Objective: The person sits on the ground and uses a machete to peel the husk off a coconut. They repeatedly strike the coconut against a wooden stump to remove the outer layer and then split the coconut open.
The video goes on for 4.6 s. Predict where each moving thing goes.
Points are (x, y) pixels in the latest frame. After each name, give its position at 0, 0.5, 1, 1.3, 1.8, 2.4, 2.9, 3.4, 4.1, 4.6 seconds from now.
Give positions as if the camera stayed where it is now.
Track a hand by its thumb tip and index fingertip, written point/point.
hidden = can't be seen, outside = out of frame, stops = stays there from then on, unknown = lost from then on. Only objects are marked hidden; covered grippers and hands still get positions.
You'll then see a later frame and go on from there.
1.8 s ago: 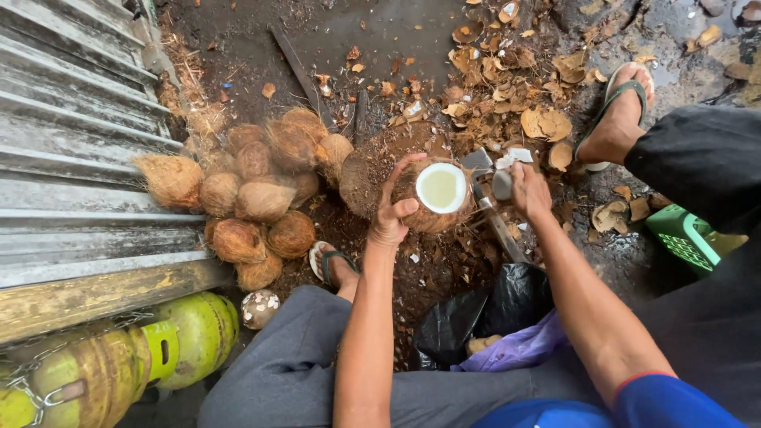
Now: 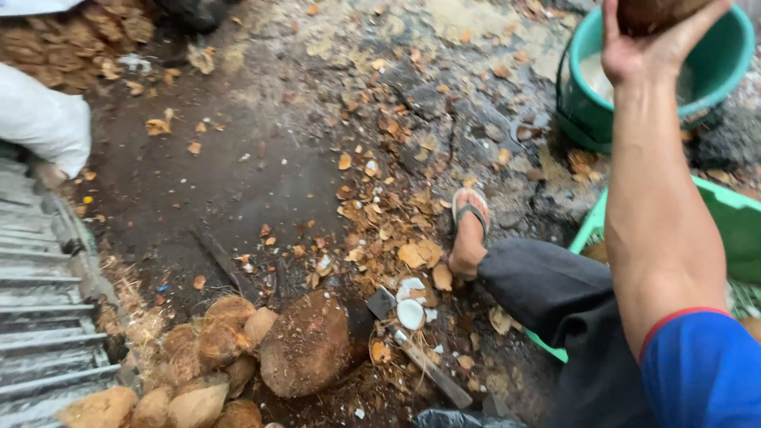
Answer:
opened coconut with white flesh: (658, 12) (308, 346) (281, 420) (243, 405) (282, 378) (276, 379) (273, 389) (287, 369) stops
small white coconut cap: (410, 314) (410, 314) (410, 314) (391, 322) stops
cleaver-like machete: (401, 336) (401, 336) (401, 336) (401, 336) (389, 330) (374, 329) (356, 332) (303, 350) (304, 348) (293, 333)
right hand: (726, 13)/outside (314, 391)/(329, 301) outside/(289, 373) (386, 334)/(399, 326) (403, 362)/(414, 348) (376, 356)/(385, 331) (359, 364)/(362, 349) (310, 378)/(317, 376) (298, 374)/(312, 380) (286, 371)/(301, 379)

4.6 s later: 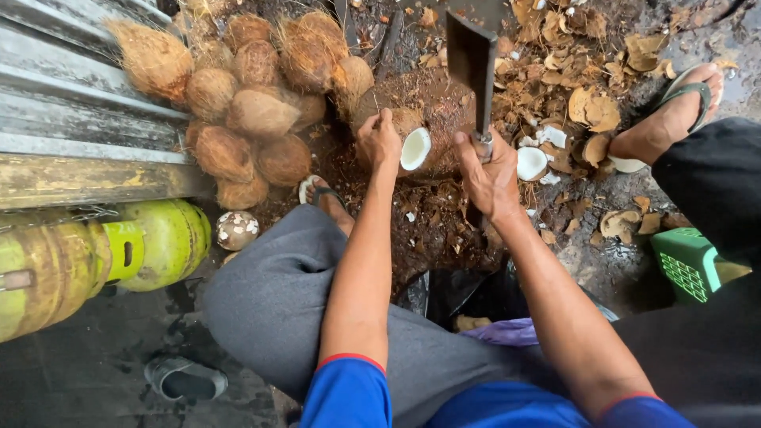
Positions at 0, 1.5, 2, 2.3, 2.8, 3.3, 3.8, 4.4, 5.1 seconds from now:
opened coconut with white flesh: (400, 141) (418, 154) (422, 161) (417, 152) (413, 148) stops
cleaver-like machete: (483, 107) (484, 262) (475, 227) (458, 201) (465, 207) (446, 158) (429, 148) (490, 175) (467, 141)
left hand: (387, 113)/(387, 118) (412, 119)/(406, 136) (412, 124)/(407, 139) (410, 122)/(402, 138) (406, 115)/(395, 122) (412, 118)/(400, 120) (417, 119)/(403, 119) (410, 125)/(394, 120) (407, 112)/(399, 120)
right hand: (455, 143)/(461, 162) (465, 175)/(470, 191) (465, 170)/(473, 189) (463, 182)/(473, 202) (460, 170)/(468, 193) (460, 172)/(477, 190) (458, 168)/(468, 186) (458, 181)/(470, 193) (451, 165)/(464, 189)

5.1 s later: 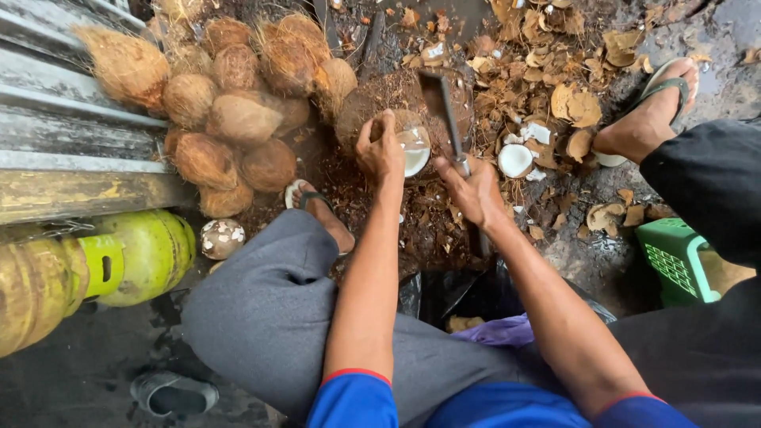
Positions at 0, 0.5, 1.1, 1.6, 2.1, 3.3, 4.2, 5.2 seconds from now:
cleaver-like machete: (455, 140) (453, 127) (454, 147) (450, 149) (452, 159) (444, 154) (438, 142) (464, 146)
right hand: (439, 163)/(452, 188) (437, 161)/(451, 181) (437, 172)/(451, 194) (449, 171)/(458, 192) (443, 182)/(455, 198) (458, 176)/(454, 181) (426, 170)/(446, 191) (453, 173)/(461, 183)

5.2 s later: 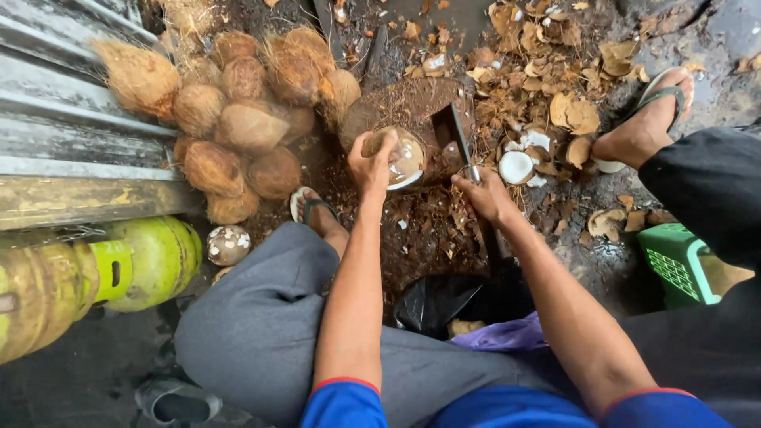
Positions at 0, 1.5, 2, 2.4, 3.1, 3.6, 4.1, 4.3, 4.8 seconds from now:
opened coconut with white flesh: (395, 158) (391, 156) (377, 157) (396, 169) (403, 166) (404, 164) (400, 164) (398, 156) (403, 164)
cleaver-like machete: (464, 152) (439, 159) (441, 173) (501, 143) (456, 161) (468, 143) (469, 152) (461, 153) (458, 157)
left hand: (395, 132)/(375, 133) (389, 138)/(367, 139) (397, 141)/(344, 149) (411, 160)/(376, 140) (397, 134)/(398, 140) (396, 137)/(396, 140) (401, 136)/(384, 140) (393, 134)/(380, 134) (402, 139)/(383, 138)
right hand: (453, 178)/(461, 189) (429, 187)/(443, 202) (433, 202)/(444, 214) (484, 162)/(485, 177) (446, 183)/(457, 202) (441, 175)/(452, 196) (457, 180)/(465, 198) (450, 182)/(460, 203) (438, 186)/(453, 206)

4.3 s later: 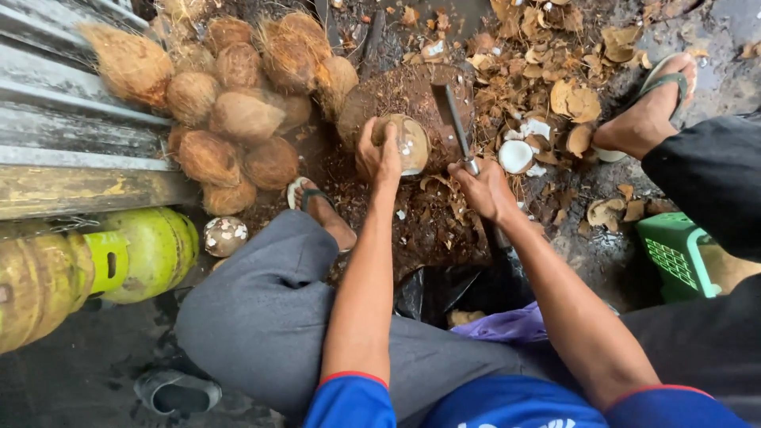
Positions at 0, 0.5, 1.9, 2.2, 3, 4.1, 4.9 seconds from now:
cleaver-like machete: (461, 143) (459, 147) (451, 154) (456, 153) (544, 107) (469, 140) (456, 142)
left hand: (393, 123)/(380, 123) (402, 129)/(383, 128) (405, 131)/(388, 128) (381, 128)/(356, 136) (407, 127)/(388, 130) (402, 132)/(392, 130) (386, 125)/(380, 132)
right hand: (451, 172)/(460, 193) (439, 177)/(453, 196) (449, 177)/(452, 194) (451, 182)/(456, 195) (520, 129)/(523, 150) (449, 173)/(460, 190) (446, 170)/(458, 188)

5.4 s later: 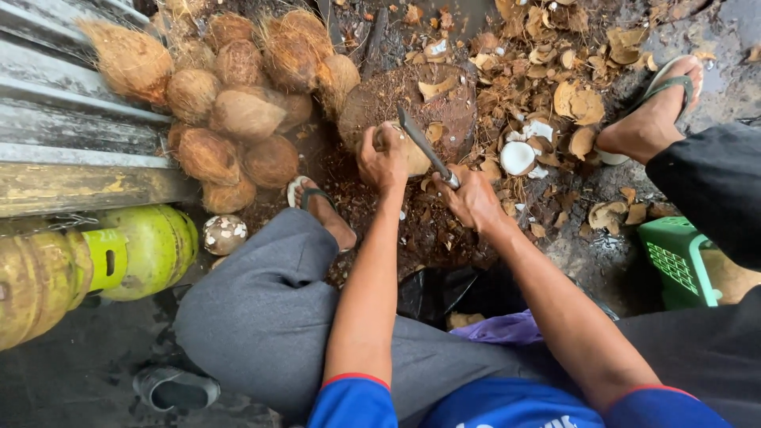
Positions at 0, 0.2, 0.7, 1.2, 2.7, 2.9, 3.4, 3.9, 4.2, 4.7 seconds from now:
opened coconut with white flesh: (400, 150) (400, 157) (401, 152) (396, 156) (404, 144) (397, 152) (400, 149) (392, 147) (393, 147) (320, 150)
cleaver-like machete: (434, 159) (456, 160) (456, 142) (451, 163) (463, 143) (444, 154) (447, 158) (441, 152) (470, 122) (422, 158)
left hand: (388, 127)/(383, 128) (387, 125)/(380, 126) (393, 131)/(380, 129) (414, 137)/(360, 124) (406, 127)/(374, 133) (406, 130)/(373, 134) (419, 130)/(372, 128) (406, 122)/(370, 124) (420, 128)/(352, 120) (313, 133)/(293, 158)
right hand: (440, 181)/(449, 198) (444, 171)/(457, 186) (439, 170)/(452, 193) (442, 195)/(453, 200) (444, 177)/(453, 194) (440, 183)/(448, 201) (436, 187)/(447, 206) (428, 177)/(439, 196) (451, 155)/(458, 175) (428, 189)/(435, 199)

